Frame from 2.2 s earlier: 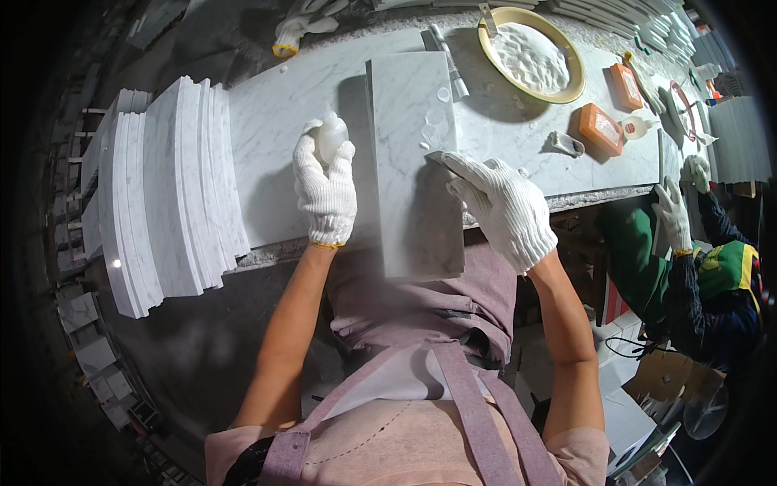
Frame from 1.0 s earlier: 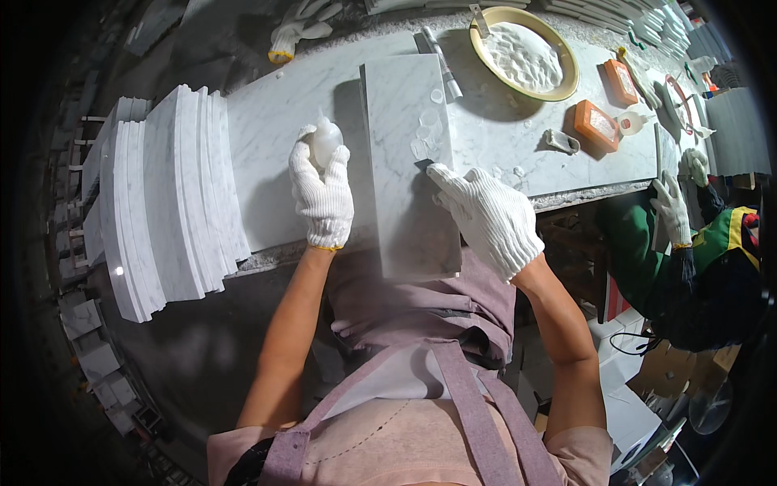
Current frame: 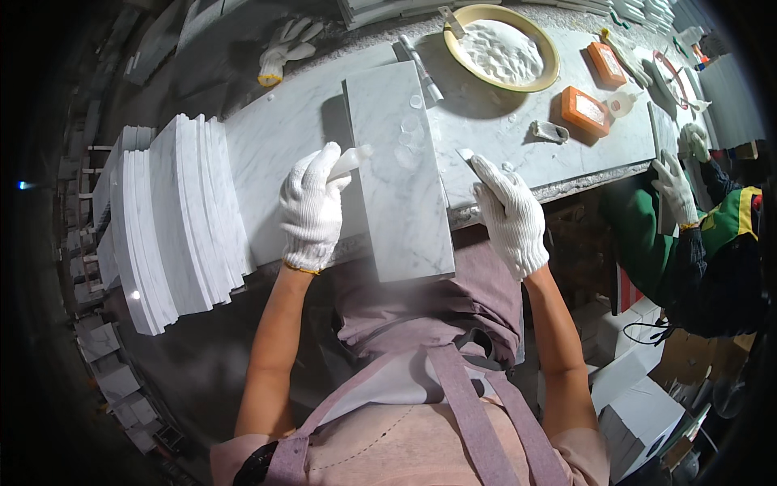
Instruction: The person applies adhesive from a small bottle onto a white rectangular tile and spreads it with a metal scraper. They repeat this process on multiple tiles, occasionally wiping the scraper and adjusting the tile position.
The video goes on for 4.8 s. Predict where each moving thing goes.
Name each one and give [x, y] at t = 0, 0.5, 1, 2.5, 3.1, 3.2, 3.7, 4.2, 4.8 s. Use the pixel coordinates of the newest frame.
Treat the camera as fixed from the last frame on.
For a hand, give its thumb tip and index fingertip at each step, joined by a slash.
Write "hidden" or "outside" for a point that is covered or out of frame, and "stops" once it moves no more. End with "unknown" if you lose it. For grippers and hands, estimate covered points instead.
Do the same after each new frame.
small translucent squeeze bottle: [346, 163] [365, 164] [367, 163] [285, 137] stops
flat metal scraper blade: [469, 158] [466, 153] [464, 154] [507, 189] [492, 155] [492, 135] [496, 120] [500, 121] [499, 132]
left hand: [339, 179]/[334, 146] [334, 183]/[348, 151] [331, 182]/[354, 150] [302, 143]/[284, 134] [301, 147]/[273, 136] [301, 157]/[269, 145] [440, 164]/[411, 108] [433, 127]/[409, 75] [423, 130]/[406, 82]
right hand: [478, 191]/[471, 158] [473, 182]/[469, 152] [474, 184]/[468, 152] [509, 211]/[498, 197] [505, 176]/[496, 168] [501, 159]/[493, 144] [502, 145]/[501, 126] [507, 148]/[506, 129] [497, 148]/[495, 130]

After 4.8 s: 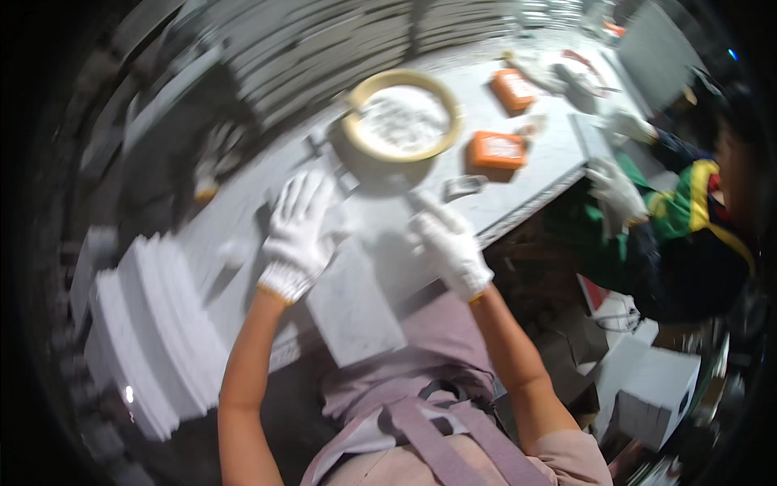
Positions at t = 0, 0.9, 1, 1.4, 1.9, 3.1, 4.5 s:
flat metal scraper blade: [416, 202] [345, 182] [336, 183] [323, 186] [323, 187] [325, 190] [321, 217]
left hand: [346, 222]/[322, 179] [374, 322]/[352, 289] [406, 343]/[385, 311] [399, 343]/[394, 315] [395, 339]/[393, 315] [404, 338]/[394, 313] [405, 347]/[396, 313]
right hand: [417, 220]/[414, 199] [370, 191]/[361, 169] [362, 189]/[351, 170] [353, 191]/[338, 178] [358, 192]/[338, 181] [350, 200]/[339, 184] [355, 216]/[332, 206]

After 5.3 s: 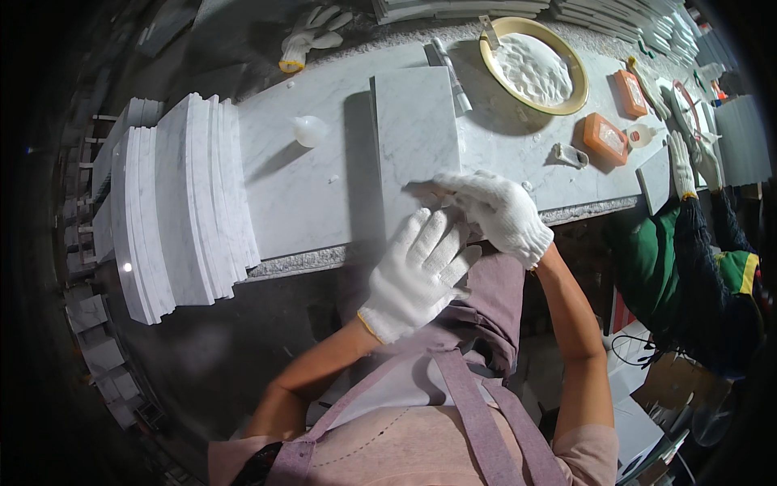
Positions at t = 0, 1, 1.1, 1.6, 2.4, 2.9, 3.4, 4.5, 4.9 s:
flat metal scraper blade: [425, 188] [554, 220] [558, 221] [544, 209] [548, 108] [530, 95] [533, 101] [465, 148] [468, 147]
left hand: [458, 294]/[469, 253] [476, 158]/[463, 99] [493, 260]/[501, 193] [464, 183]/[460, 138] [419, 246]/[413, 221] [414, 241]/[411, 222] [411, 240]/[413, 219] stops
right hand: [473, 194]/[445, 169] [559, 244]/[562, 222] [563, 246]/[566, 223] [541, 243]/[534, 221] [564, 134]/[563, 119] [547, 104]/[542, 96] [555, 114]/[550, 107] [486, 164]/[486, 153] [489, 165]/[490, 149]

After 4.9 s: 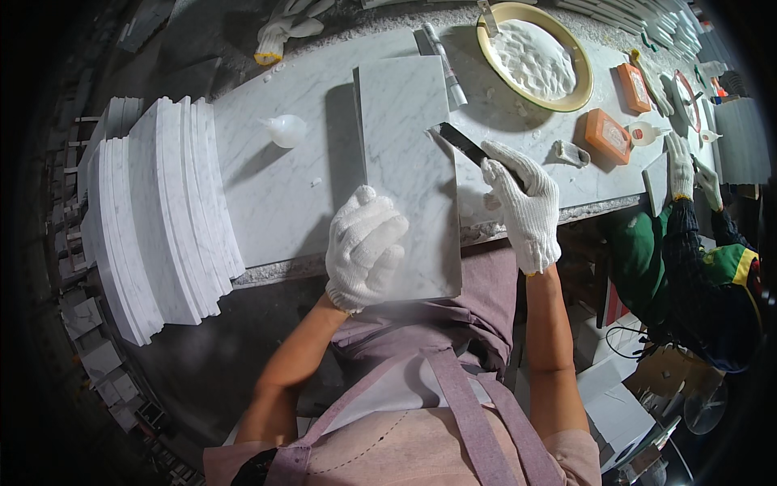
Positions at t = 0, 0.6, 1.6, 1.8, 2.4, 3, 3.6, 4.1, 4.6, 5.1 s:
small translucent squeeze bottle: [287, 131] [287, 131] [286, 131] [285, 130] [287, 129] [286, 131] [288, 131] [288, 143] [325, 155] [345, 143]
flat metal scraper blade: [463, 145] [459, 168] [472, 155] [455, 157] [440, 132] [430, 137] [436, 154] [437, 154] [430, 127] [478, 177]
left hand: [399, 243]/[404, 223] [397, 242]/[399, 220] [302, 127]/[279, 127] [305, 127]/[279, 127] [306, 126]/[280, 127] [305, 127]/[279, 126] [305, 127]/[280, 130] [307, 136]/[280, 128] [346, 150]/[315, 125] [352, 146]/[337, 114]
right hand: [485, 165]/[486, 147] [484, 202]/[490, 170] [488, 187]/[485, 148] [470, 187]/[465, 147] [463, 166]/[455, 137] [454, 174]/[445, 146] [460, 190]/[452, 177] [464, 187]/[454, 176] [450, 162]/[445, 147] [485, 214]/[479, 178]

